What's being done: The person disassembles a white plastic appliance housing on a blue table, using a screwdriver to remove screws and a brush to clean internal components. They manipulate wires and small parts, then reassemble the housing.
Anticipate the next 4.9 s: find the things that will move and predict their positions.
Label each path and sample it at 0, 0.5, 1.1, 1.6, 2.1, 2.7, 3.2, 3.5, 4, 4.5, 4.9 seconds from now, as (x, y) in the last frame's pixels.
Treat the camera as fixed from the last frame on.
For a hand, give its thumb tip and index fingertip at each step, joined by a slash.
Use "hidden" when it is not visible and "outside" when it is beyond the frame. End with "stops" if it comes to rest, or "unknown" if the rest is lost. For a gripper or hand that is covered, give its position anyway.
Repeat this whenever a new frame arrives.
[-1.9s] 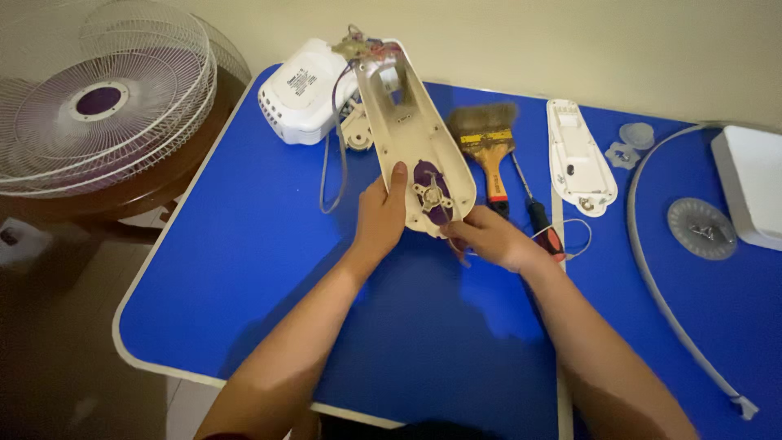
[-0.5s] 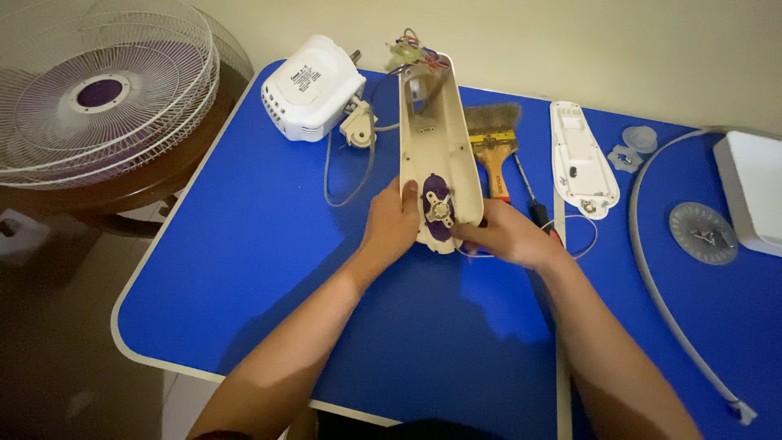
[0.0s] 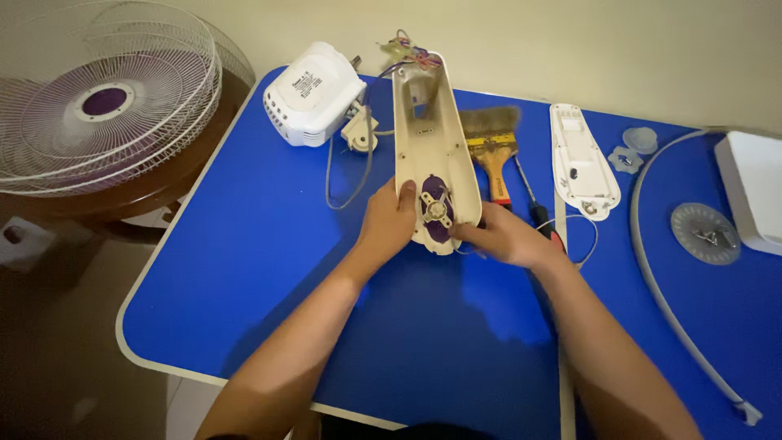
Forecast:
long cream plastic fan housing: (433, 153) (439, 160) (441, 159) (441, 142) (445, 144) (445, 150) (449, 153) (450, 158) (448, 153) stops
thin white pull cord: (550, 224) (542, 220) (542, 220) (568, 207) (555, 216) (539, 281) (561, 218) stops
left hand: (409, 179)/(413, 170) (411, 184)/(413, 186) (424, 186)/(437, 182) (439, 176)/(442, 164) (440, 178)/(441, 162) (435, 176)/(440, 165) (436, 181)/(444, 167) stops
right hand: (456, 233)/(453, 233) (464, 218)/(450, 209) (463, 218)/(454, 213) (478, 224)/(468, 209) (530, 252)/(523, 263) (493, 223)/(498, 208) (468, 200)/(464, 197) (463, 197)/(453, 189) (460, 214)/(445, 197) (478, 218)/(470, 212) (476, 215)/(481, 211)

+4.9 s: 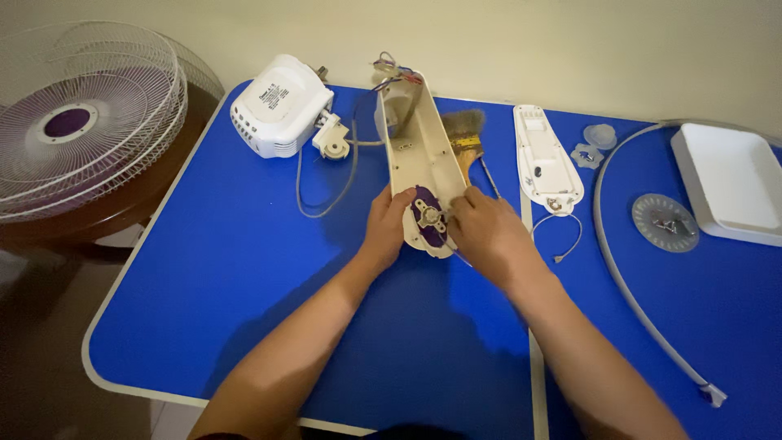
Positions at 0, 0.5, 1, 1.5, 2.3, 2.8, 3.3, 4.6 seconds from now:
thin white pull cord: (536, 224) (538, 230) (539, 238) (539, 236) (493, 276) (488, 281) (488, 282) (536, 238)
left hand: (410, 190)/(421, 181) (413, 194)/(422, 185) (411, 190)/(423, 184) (413, 190)/(422, 180) (418, 202)/(424, 180) (425, 214)/(424, 182) stops
right hand: (451, 221)/(456, 217) (445, 209)/(438, 208) (424, 232)/(414, 219) (429, 240)/(440, 213) (447, 225)/(447, 200) (450, 209)/(455, 219) (444, 212)/(444, 218) (431, 228)/(441, 224)

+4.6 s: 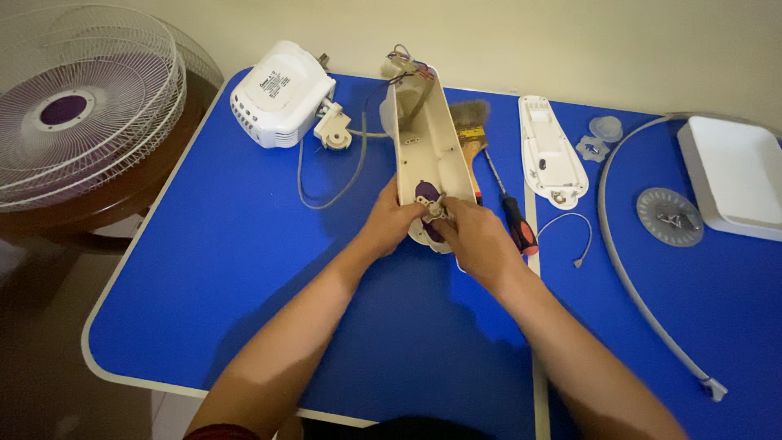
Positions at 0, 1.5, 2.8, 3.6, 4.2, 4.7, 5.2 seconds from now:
long cream plastic fan housing: (429, 158) (429, 156) (426, 155) (427, 155) (425, 150) (419, 137) (414, 133)
thin white pull cord: (540, 231) (545, 231) (487, 273) (493, 271) (513, 262) (504, 266) (524, 267)
left hand: (426, 208)/(427, 171) (423, 200)/(425, 174) (440, 202)/(425, 164) (440, 199)/(426, 167) (440, 199)/(425, 163) (441, 184)/(428, 161) (438, 178)/(426, 155)
right hand: (434, 220)/(444, 216) (431, 220)/(453, 225) (437, 228)/(444, 227) (441, 226)/(441, 197) (468, 235)/(484, 243) (464, 250)/(485, 266) (488, 252)/(505, 263)

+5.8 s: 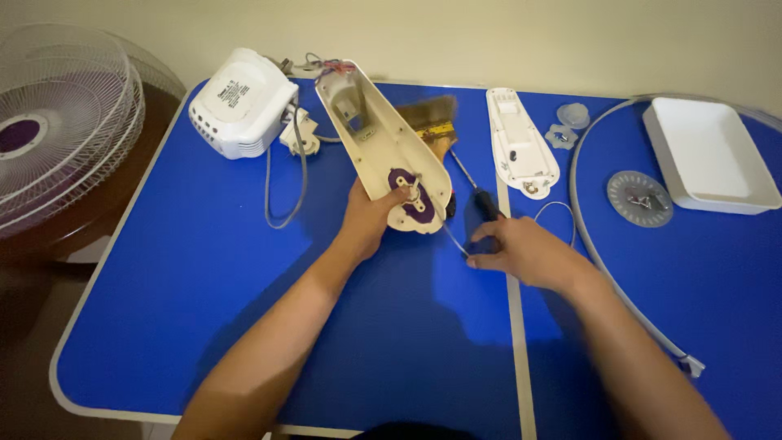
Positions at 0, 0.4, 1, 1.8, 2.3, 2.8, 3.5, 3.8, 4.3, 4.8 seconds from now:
long cream plastic fan housing: (384, 147) (382, 154) (381, 157) (379, 156) (385, 156) (392, 157) (393, 159) stops
thin white pull cord: (474, 258) (495, 269) stops
small metal screw: hidden hidden hidden (524, 183) (516, 180) (469, 164) (402, 194) stops
right hand: (472, 265)/(477, 250) (534, 191)/(550, 226) (519, 218)/(524, 203) (525, 181)/(520, 174) (516, 184)/(520, 182) (477, 170)/(474, 163) (413, 197)/(403, 190) (422, 204)/(401, 192) (417, 205)/(397, 191) (427, 189)/(414, 171)

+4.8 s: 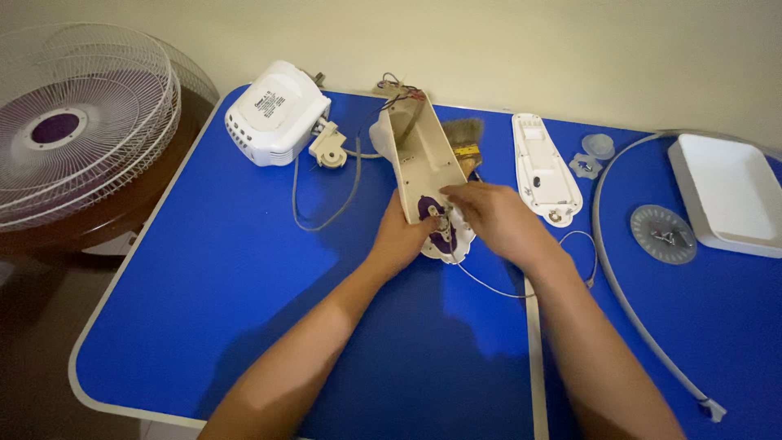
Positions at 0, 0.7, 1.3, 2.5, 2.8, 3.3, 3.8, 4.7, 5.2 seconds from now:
red and black screwdriver: (507, 217) (507, 213) (556, 178) (512, 187) (502, 187) (494, 184) stops
right hand: (458, 207)/(445, 188) (515, 240)/(533, 231) (598, 153)/(595, 156) (528, 177)/(539, 160) (515, 180)/(536, 138) (532, 155)/(521, 124) (531, 167)/(518, 129) (524, 162)/(523, 137) (523, 161)/(518, 136)

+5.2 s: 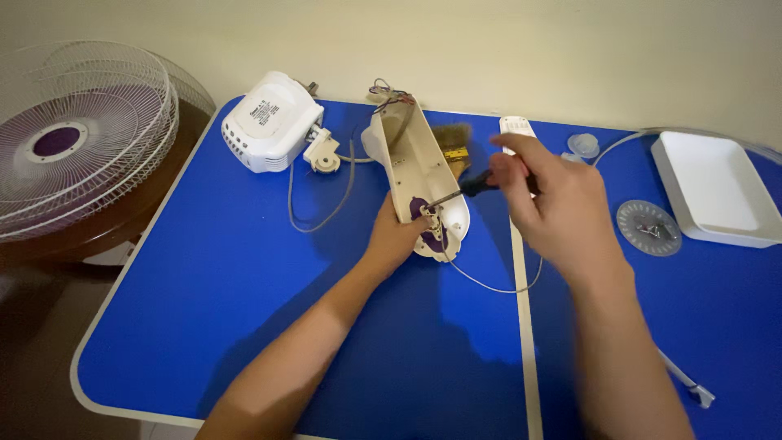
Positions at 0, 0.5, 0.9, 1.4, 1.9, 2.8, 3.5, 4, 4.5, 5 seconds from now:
left hand: (429, 219)/(418, 189) (429, 219)/(417, 189) (431, 219)/(419, 189) (432, 219)/(417, 188) (431, 220)/(406, 177) stops
right hand: (504, 158)/(499, 136) (503, 160)/(500, 131) (501, 159)/(506, 139) (505, 164)/(495, 122) (502, 166)/(488, 130) (497, 161)/(495, 126) (473, 168)/(485, 154) (468, 167)/(492, 170) (460, 169)/(483, 166) (469, 168)/(493, 169)

